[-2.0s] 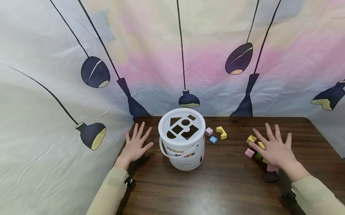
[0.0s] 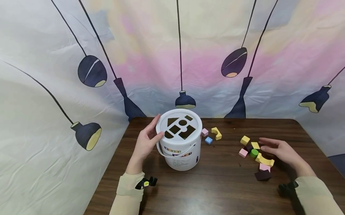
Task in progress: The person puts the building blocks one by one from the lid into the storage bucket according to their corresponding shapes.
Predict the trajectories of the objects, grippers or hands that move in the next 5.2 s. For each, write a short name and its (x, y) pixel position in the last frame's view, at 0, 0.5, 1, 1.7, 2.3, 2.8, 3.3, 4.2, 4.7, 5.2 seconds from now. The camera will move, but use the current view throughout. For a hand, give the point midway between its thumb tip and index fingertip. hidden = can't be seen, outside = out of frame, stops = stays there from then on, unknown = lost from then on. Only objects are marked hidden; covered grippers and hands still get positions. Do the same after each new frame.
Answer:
yellow half-round block: (256, 146) (256, 146) (256, 146) (255, 146) (257, 144) (259, 139) (259, 133) (233, 123) (208, 123) (185, 125)
right hand: (257, 144) (255, 145) (253, 146) (254, 146) (254, 146) (256, 139) (255, 134) (230, 123) (204, 122) (181, 125)

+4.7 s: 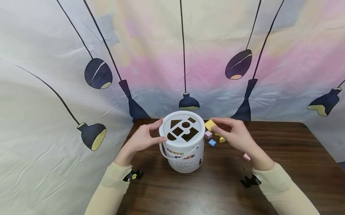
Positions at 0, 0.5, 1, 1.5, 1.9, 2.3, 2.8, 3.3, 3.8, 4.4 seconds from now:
yellow half-round block: (210, 125) (187, 127) (175, 130) (176, 129) (175, 131) (174, 133) (174, 134) hidden hidden hidden
right hand: (207, 124) (184, 127) (172, 129) (171, 128) (169, 131) (168, 133) (169, 134) (169, 134) (171, 131) (194, 122)

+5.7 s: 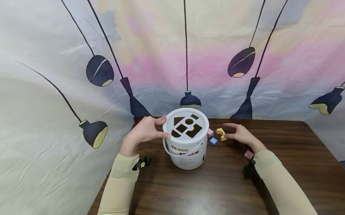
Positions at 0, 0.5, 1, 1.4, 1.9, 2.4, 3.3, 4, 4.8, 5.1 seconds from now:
yellow arch block: (222, 134) (222, 134) (222, 134) (222, 134) (222, 135) (223, 132) (220, 126) (218, 118) (203, 118) (200, 121)
right hand: (220, 130) (218, 132) (217, 133) (217, 134) (219, 136) (220, 131) (218, 125) (217, 117) (201, 118) (195, 121)

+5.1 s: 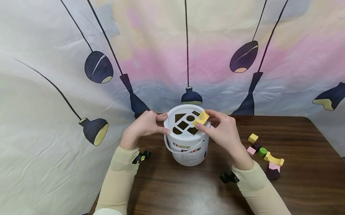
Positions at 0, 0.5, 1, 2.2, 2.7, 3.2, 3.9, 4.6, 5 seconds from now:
yellow arch block: (202, 119) (198, 123) (197, 124) hidden hidden hidden hidden hidden hidden
right hand: (197, 119) (192, 122) (191, 124) (191, 125) (192, 125) (196, 122) (214, 124) (209, 129) (208, 129)

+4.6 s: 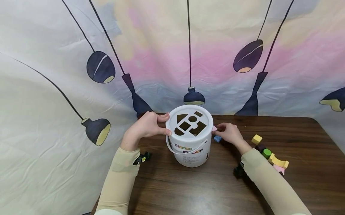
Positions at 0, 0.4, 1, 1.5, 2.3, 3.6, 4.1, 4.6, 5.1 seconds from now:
pink cube block: (215, 129) (215, 129) (214, 129) (214, 129) (215, 128) (208, 101) (191, 115) (185, 121) (186, 122)
right hand: (211, 129) (211, 129) (210, 130) (210, 130) (210, 130) (204, 102) (186, 115) (181, 121) (181, 122)

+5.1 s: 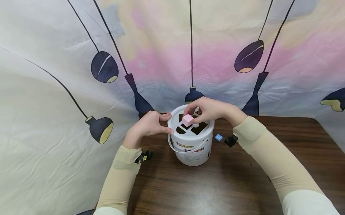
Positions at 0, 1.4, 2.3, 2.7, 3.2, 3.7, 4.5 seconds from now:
right hand: (183, 121) (182, 121) (195, 113) (212, 113) (217, 126) (214, 137) (214, 138)

